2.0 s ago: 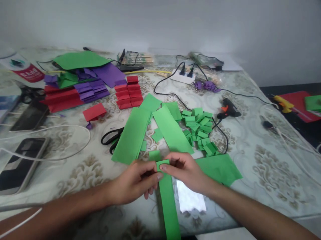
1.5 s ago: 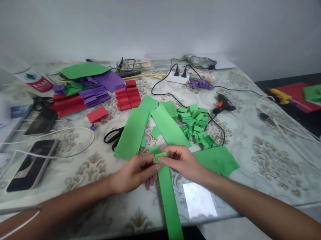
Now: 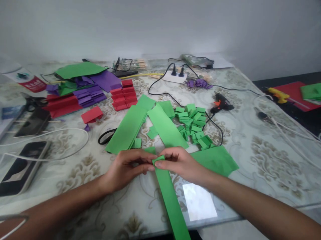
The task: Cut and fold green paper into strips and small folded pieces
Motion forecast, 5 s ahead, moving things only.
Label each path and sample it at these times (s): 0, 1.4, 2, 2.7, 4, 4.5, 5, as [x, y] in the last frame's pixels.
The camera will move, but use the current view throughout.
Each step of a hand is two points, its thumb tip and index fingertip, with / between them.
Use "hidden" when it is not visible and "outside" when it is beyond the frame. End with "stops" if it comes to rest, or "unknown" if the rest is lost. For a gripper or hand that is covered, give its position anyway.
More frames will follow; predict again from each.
long green paper strip: [170, 198] [165, 196] [165, 195] [164, 184] [173, 181] [164, 178] [162, 174]
left hand: [154, 168]/[157, 159] [149, 158]/[143, 168] [150, 159]/[148, 164] [145, 149]/[142, 157] [150, 173]/[150, 167] [151, 165]/[145, 168] [149, 162]/[142, 171]
right hand: [153, 164]/[156, 167] [153, 158]/[160, 167] [151, 166]/[164, 174] [152, 168]/[169, 174] [157, 169]/[162, 179] [157, 164]/[150, 180] [154, 168]/[143, 179]

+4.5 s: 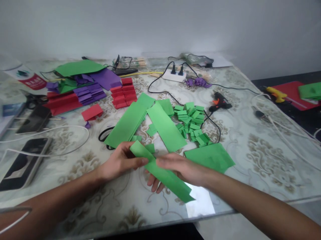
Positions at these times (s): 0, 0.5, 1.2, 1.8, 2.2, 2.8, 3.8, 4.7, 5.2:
long green paper strip: [163, 173] [161, 169] [161, 175] [154, 175] [151, 175] [150, 175] [156, 164] [168, 145] [159, 158]
left hand: [150, 160]/[145, 163] [149, 158]/[141, 166] [150, 158]/[144, 167] [151, 159]/[143, 170] [151, 161]/[142, 171] [151, 161]/[140, 170] [153, 160]/[146, 169] [152, 161]/[145, 167] [152, 160]/[146, 165]
right hand: [156, 159]/[149, 175] [153, 163]/[143, 174] [154, 164]/[143, 182] [152, 170]/[166, 183] [151, 168]/[162, 181] [152, 162]/[159, 177] [156, 149]/[167, 158] [164, 139]/[170, 148] [153, 153]/[165, 162]

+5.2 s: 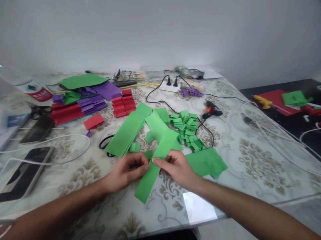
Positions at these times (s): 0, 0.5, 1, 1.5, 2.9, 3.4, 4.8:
long green paper strip: [157, 163] [167, 147] [165, 149] [159, 161] [145, 200] [142, 200] [168, 161]
left hand: [150, 165]/[145, 171] [149, 163]/[143, 169] [147, 160]/[145, 164] [151, 167]/[147, 172] [151, 167]/[148, 171] [150, 167]/[147, 172] [146, 159]/[145, 164]
right hand: [151, 158]/[163, 167] [163, 141]/[167, 149] [160, 145]/[166, 154] [151, 159]/[159, 166] [148, 163]/[156, 167] [149, 162]/[157, 168] [176, 129]/[177, 134]

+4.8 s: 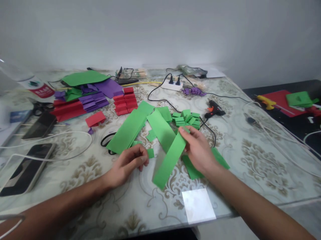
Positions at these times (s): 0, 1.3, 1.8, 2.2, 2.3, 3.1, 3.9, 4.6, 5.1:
long green paper strip: [170, 160] [150, 197] [156, 185] [157, 185] [158, 184] [159, 178] [156, 188] [142, 185] [132, 190]
left hand: [148, 157]/[147, 163] [153, 169]/[148, 174] [151, 155]/[146, 162] [151, 156]/[144, 162] [151, 156]/[144, 163] [150, 153]/[143, 158] [150, 162]/[146, 169] [149, 157]/[143, 165] [151, 167]/[143, 173]
right hand: [179, 128]/[180, 133] [161, 147]/[163, 149] [159, 149]/[159, 156] [156, 151]/[157, 158] [156, 152]/[157, 158] [153, 157]/[161, 162] [149, 167]/[160, 165] [159, 159]/[161, 159] [153, 179]/[154, 167]

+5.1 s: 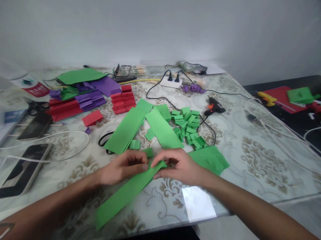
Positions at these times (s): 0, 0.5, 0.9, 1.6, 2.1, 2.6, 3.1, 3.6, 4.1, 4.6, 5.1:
long green paper strip: [130, 190] [129, 188] [129, 184] [133, 185] [138, 179] [138, 174] [140, 172] [139, 168] [140, 165] [140, 171] [136, 174]
left hand: [150, 166]/[141, 173] [150, 185]/[149, 167] [150, 172]/[148, 171] [151, 167]/[150, 168] [149, 162]/[152, 152] [150, 163]/[150, 163] [152, 161]/[146, 166] [148, 168]/[156, 154] [146, 165]/[155, 153] [147, 164]/[153, 152] [149, 161]/[153, 149]
right hand: [151, 179]/[152, 166] [150, 174]/[150, 170] [152, 170]/[152, 166] [153, 165]/[157, 161] [155, 159]/[157, 154] [157, 159]/[157, 153] [154, 164]/[154, 156] [157, 157]/[157, 153] [159, 153]/[158, 151] [159, 155]/[155, 153] [159, 153]/[154, 151]

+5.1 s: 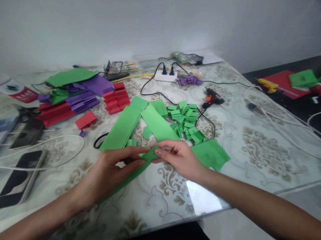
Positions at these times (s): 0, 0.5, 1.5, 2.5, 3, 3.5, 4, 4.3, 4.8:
long green paper strip: [132, 176] [133, 176] [151, 196] [174, 181] [178, 185] stops
left hand: [145, 160]/[149, 148] [143, 161]/[147, 151] [149, 160]/[146, 169] [146, 154]/[144, 163] [146, 157]/[145, 166] [147, 158]/[143, 170] [147, 158]/[144, 170] [148, 159]/[143, 172] [145, 161]/[147, 157]
right hand: [153, 152]/[149, 150] [154, 151]/[154, 147] [151, 157]/[149, 154] [148, 157]/[157, 161] [147, 162]/[152, 166] [146, 165]/[152, 168] [148, 160]/[152, 173] [148, 163]/[152, 172] [149, 158]/[152, 169]

